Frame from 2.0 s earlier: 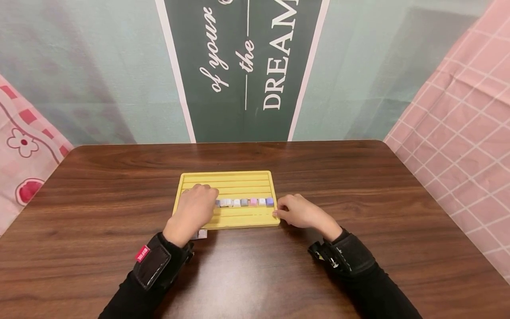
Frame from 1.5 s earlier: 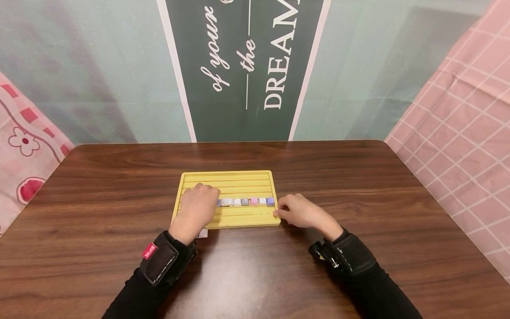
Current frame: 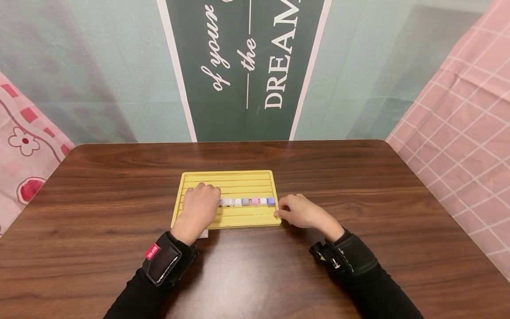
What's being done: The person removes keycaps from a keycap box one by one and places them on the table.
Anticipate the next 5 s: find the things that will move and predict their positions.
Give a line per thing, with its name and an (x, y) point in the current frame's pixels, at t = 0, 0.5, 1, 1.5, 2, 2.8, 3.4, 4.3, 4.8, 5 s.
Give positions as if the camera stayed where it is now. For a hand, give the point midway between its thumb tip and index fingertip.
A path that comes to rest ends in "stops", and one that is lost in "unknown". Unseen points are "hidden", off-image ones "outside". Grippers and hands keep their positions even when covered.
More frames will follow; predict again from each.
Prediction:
light blue keycap: hidden (219, 203) (218, 203) (219, 214) (215, 225) (215, 237) stops
left hand: (216, 201) (214, 201) (215, 203) (218, 215) (215, 229) (214, 237) (215, 235) stops

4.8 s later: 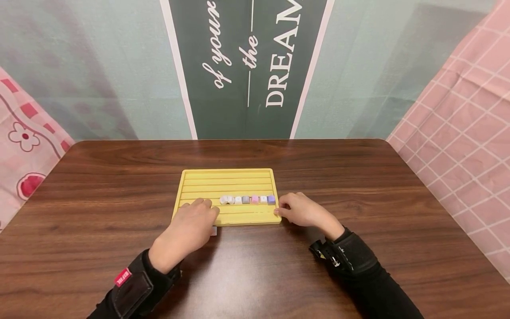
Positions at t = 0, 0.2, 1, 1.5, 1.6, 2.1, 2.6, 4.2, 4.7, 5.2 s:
white keycap: (224, 199) (224, 199) (224, 199) (224, 199) (224, 199) (224, 199) hidden hidden (225, 203) (226, 219)
left hand: (215, 229) (214, 229) (216, 228) (222, 220) (222, 218) (224, 210) (223, 201) (223, 200) (224, 206) (226, 222)

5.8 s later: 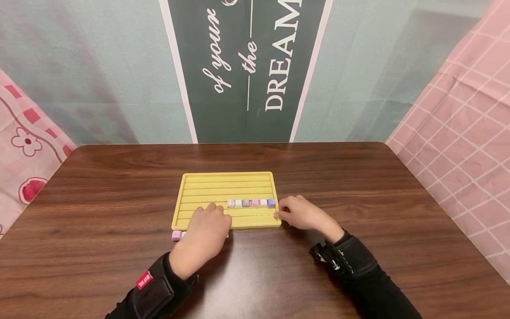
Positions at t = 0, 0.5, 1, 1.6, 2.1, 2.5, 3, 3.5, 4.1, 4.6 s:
left hand: (226, 235) (227, 235) (227, 233) (228, 231) (227, 231) (225, 229) (228, 224) (230, 212) (231, 203) (233, 203)

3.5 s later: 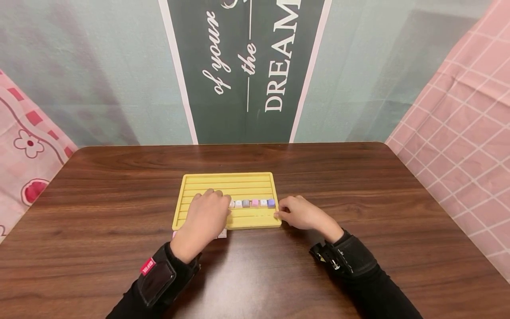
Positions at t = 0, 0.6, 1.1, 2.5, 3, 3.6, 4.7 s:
white keycap: (232, 204) hidden hidden hidden hidden (233, 205) (228, 218)

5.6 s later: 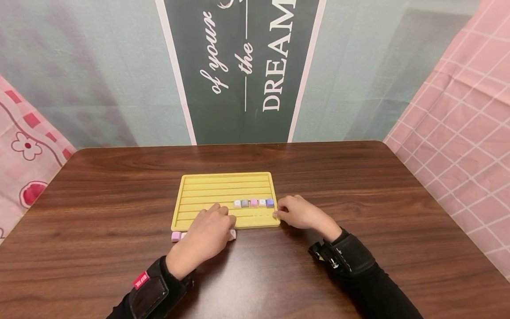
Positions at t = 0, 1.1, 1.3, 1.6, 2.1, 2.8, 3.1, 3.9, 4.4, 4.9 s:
left hand: (233, 237) (231, 235) (231, 233) (231, 231) (224, 221) (176, 212) (174, 219) (176, 223) stops

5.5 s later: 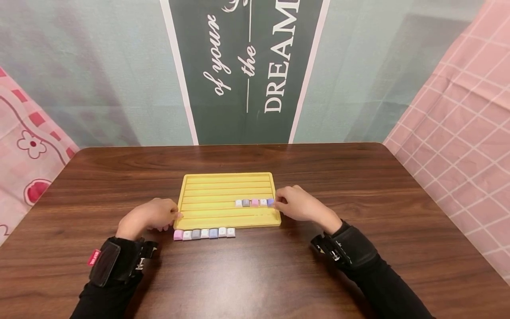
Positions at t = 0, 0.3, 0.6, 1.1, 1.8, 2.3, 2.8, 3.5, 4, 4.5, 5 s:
right hand: (281, 208) (271, 205) (263, 203) (254, 202) (245, 205) (243, 207) (242, 205) (242, 206) (242, 206) (241, 206) (243, 217)

